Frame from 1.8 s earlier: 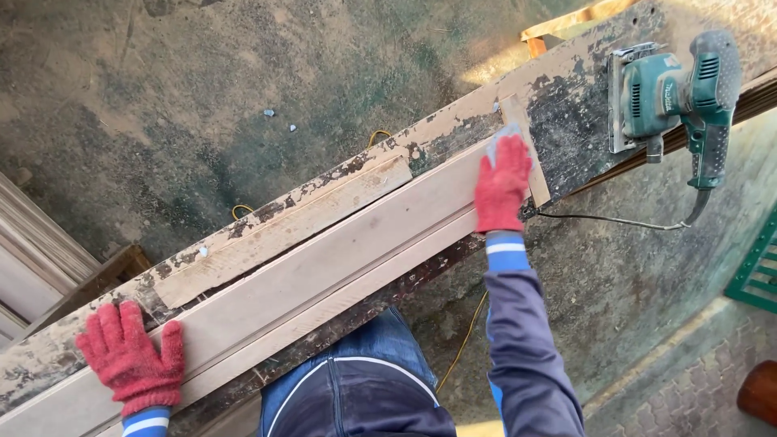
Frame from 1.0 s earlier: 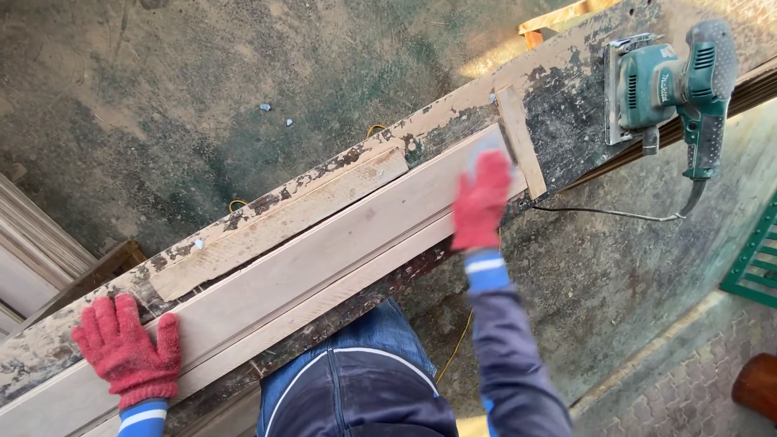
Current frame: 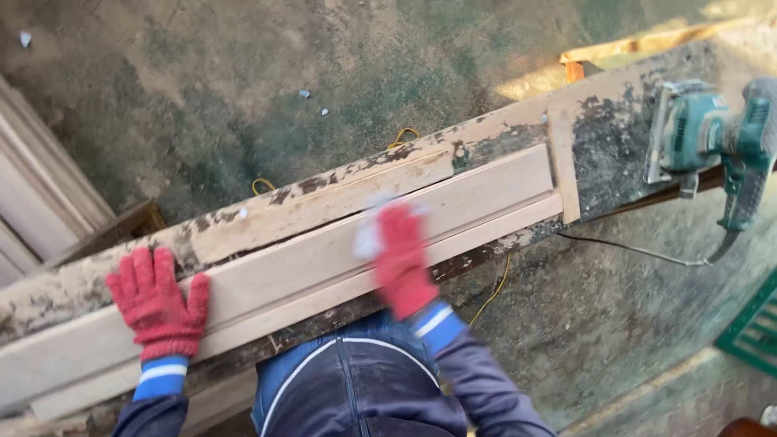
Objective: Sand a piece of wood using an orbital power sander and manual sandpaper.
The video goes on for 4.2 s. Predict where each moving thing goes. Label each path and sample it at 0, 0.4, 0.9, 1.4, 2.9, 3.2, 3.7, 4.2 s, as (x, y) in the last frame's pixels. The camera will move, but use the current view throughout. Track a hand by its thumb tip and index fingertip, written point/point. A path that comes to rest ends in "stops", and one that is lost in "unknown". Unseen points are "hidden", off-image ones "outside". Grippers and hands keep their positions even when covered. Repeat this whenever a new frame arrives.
folded gray sandpaper: (384, 226) (492, 190) (404, 231) (310, 239) (341, 232) (291, 261) (277, 301) (311, 253)
left hand: (209, 275)/(164, 251) (174, 290)/(122, 267) (83, 338)/(27, 312) (76, 338)/(22, 315) (75, 334)/(14, 309) (77, 334)/(11, 310) (81, 332)/(17, 307) (89, 328)/(15, 310)
right hand: (395, 240)/(394, 210) (452, 201)/(478, 181) (367, 244)/(385, 223) (297, 262)/(299, 231) (317, 251)/(334, 225) (284, 281)/(287, 252) (277, 313)/(263, 292) (311, 271)/(303, 244)

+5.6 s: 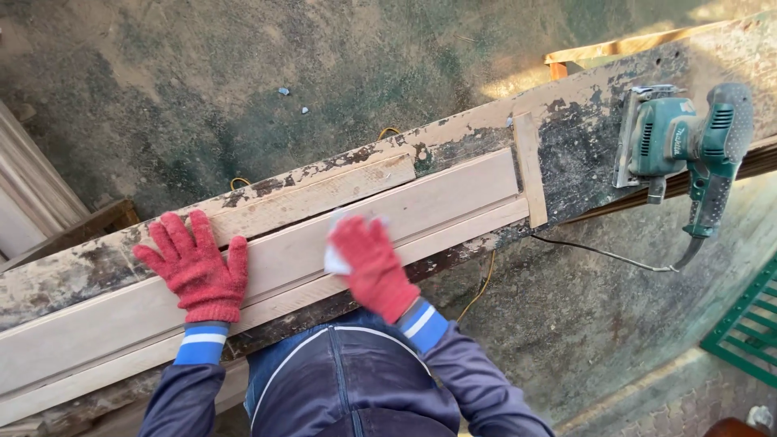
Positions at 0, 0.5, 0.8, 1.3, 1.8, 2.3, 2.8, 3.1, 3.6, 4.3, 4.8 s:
long pale wooden plank: (257, 268) (241, 269) (243, 263) (240, 292) (325, 264) (363, 248) (371, 241) (372, 241) (356, 254) (340, 262) (344, 255)
folded gray sandpaper: (345, 243) (365, 249) (421, 273) (453, 252) (480, 262) (447, 229) (290, 277) (136, 378) (89, 409) (65, 405) (83, 388)
left hand: (244, 240)/(196, 211) (222, 308)/(168, 269) (208, 314)/(170, 280) (205, 332)/(208, 319) (306, 303)/(289, 300) (188, 286)/(141, 267) (106, 399)/(97, 403) (94, 404)/(94, 405) (91, 420)/(90, 408) (83, 424)/(80, 415) (83, 421)/(78, 412)
right hand: (352, 256)/(342, 224) (368, 265)/(372, 232) (421, 275)/(414, 256) (460, 268)/(461, 223) (487, 270)/(480, 232) (432, 245)/(446, 210) (271, 305)/(287, 264) (145, 410)/(123, 378) (104, 435)/(76, 408) (75, 436)/(44, 411) (95, 417)/(62, 392)

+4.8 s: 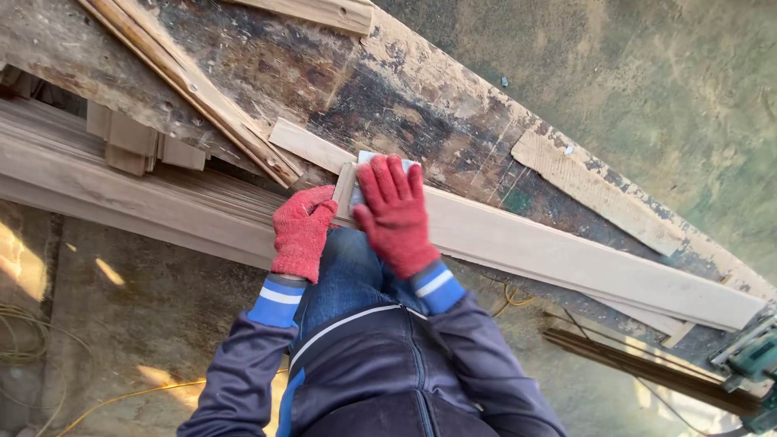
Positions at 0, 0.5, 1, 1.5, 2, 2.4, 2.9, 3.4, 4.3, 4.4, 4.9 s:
long pale wooden plank: (571, 257) (558, 251) (552, 257) (553, 256) (568, 260) (564, 255) (583, 264) (574, 261) (546, 259) (552, 262) (571, 256)
folded gray sandpaper: (382, 182) (390, 200) (367, 190) (367, 191) (510, 239) (375, 195) (441, 215) (452, 213) (348, 204) (356, 196) (429, 207)
right hand: (359, 209)/(368, 169) (363, 227)/(371, 192) (336, 223)/(347, 185) (334, 222)/(343, 187) (469, 256)/(485, 227) (349, 224)/(355, 189) (401, 238)/(413, 206) (407, 241)/(416, 206) (333, 238)/(331, 196) (341, 224)/(344, 183) (400, 223)/(421, 185)

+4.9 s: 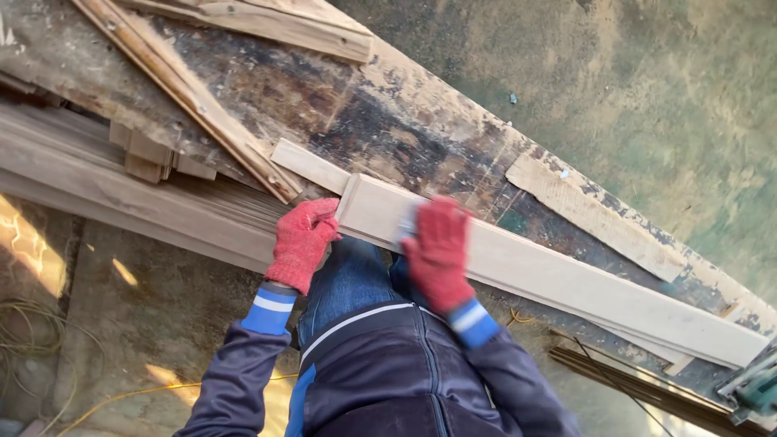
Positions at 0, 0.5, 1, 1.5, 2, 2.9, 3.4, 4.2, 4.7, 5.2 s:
long pale wooden plank: (568, 282) (584, 286) (588, 287) (592, 290) (596, 288) (602, 297) (620, 304) (605, 303) stops
folded gray sandpaper: (427, 226) (500, 255) (476, 230) (493, 246) (480, 249) (579, 293) (561, 274) (616, 299) (632, 313) (586, 320)
left hand: (334, 220)/(332, 201) (335, 223)/(336, 205) (339, 225)/(341, 207) (338, 222)/(341, 203) (423, 203)/(429, 178) (426, 205)/(428, 180) (495, 231)/(492, 198) stops
right hand: (399, 241)/(420, 204) (455, 266)/(493, 231) (427, 241)/(460, 204) (452, 261)/(479, 227) (438, 263)/(460, 230) (528, 296)/(557, 268) (528, 279)/(546, 255) (579, 289)/(614, 277) (590, 299)/(622, 288) (545, 306)/(570, 288)

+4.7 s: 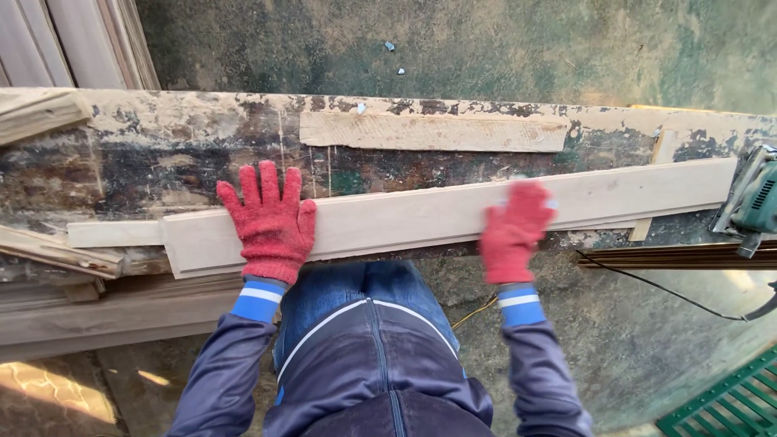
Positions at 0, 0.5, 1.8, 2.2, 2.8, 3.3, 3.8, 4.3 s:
long pale wooden plank: (471, 211) (459, 217) (444, 210) (436, 217) (442, 197) (439, 199) stops
folded gray sandpaper: (527, 204) (478, 236) (389, 221) (433, 216) (403, 212) (399, 214) (391, 220) (332, 220)
left hand: (312, 204)/(294, 174) (310, 204)/(292, 172) (276, 217)/(243, 172) (264, 209)/(225, 165) (243, 192)/(202, 156) (244, 190)/(206, 153) stops
right hand: (483, 212)/(507, 184) (435, 243)/(449, 213) (360, 244)/(358, 212) (431, 195)/(451, 154) (371, 180)/(397, 137) (370, 193)/(398, 147) (361, 204)/(390, 158) (297, 207)/(301, 163)

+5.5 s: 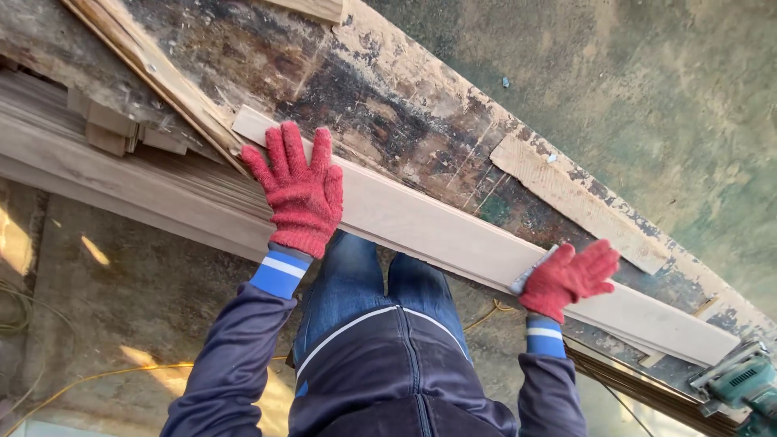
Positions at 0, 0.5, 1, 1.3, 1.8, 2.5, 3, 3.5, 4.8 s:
long pale wooden plank: (528, 269) (536, 274) (515, 274) (507, 269) (509, 272) (531, 279) (511, 282) (500, 281) (541, 275)
folded gray sandpaper: (540, 273) (455, 221) (399, 195) (453, 207) (494, 244) (500, 264) (336, 181) (450, 239) (470, 236)
left hand: (338, 167)/(322, 131) (338, 167)/(321, 131) (336, 169)/(321, 132) (336, 166)/(319, 129) (336, 167)/(320, 129) (304, 192)/(267, 178) (314, 211)/(311, 204) (310, 211)/(311, 209) (308, 208)/(303, 201)
right hand: (571, 241)/(608, 237) (435, 170)/(472, 138) (366, 139)/(383, 99) (449, 158)/(479, 127) (498, 204)/(530, 181) (489, 235)/(519, 207) (305, 140)/(310, 97) (421, 202)/(440, 165) (443, 202)/(468, 165)

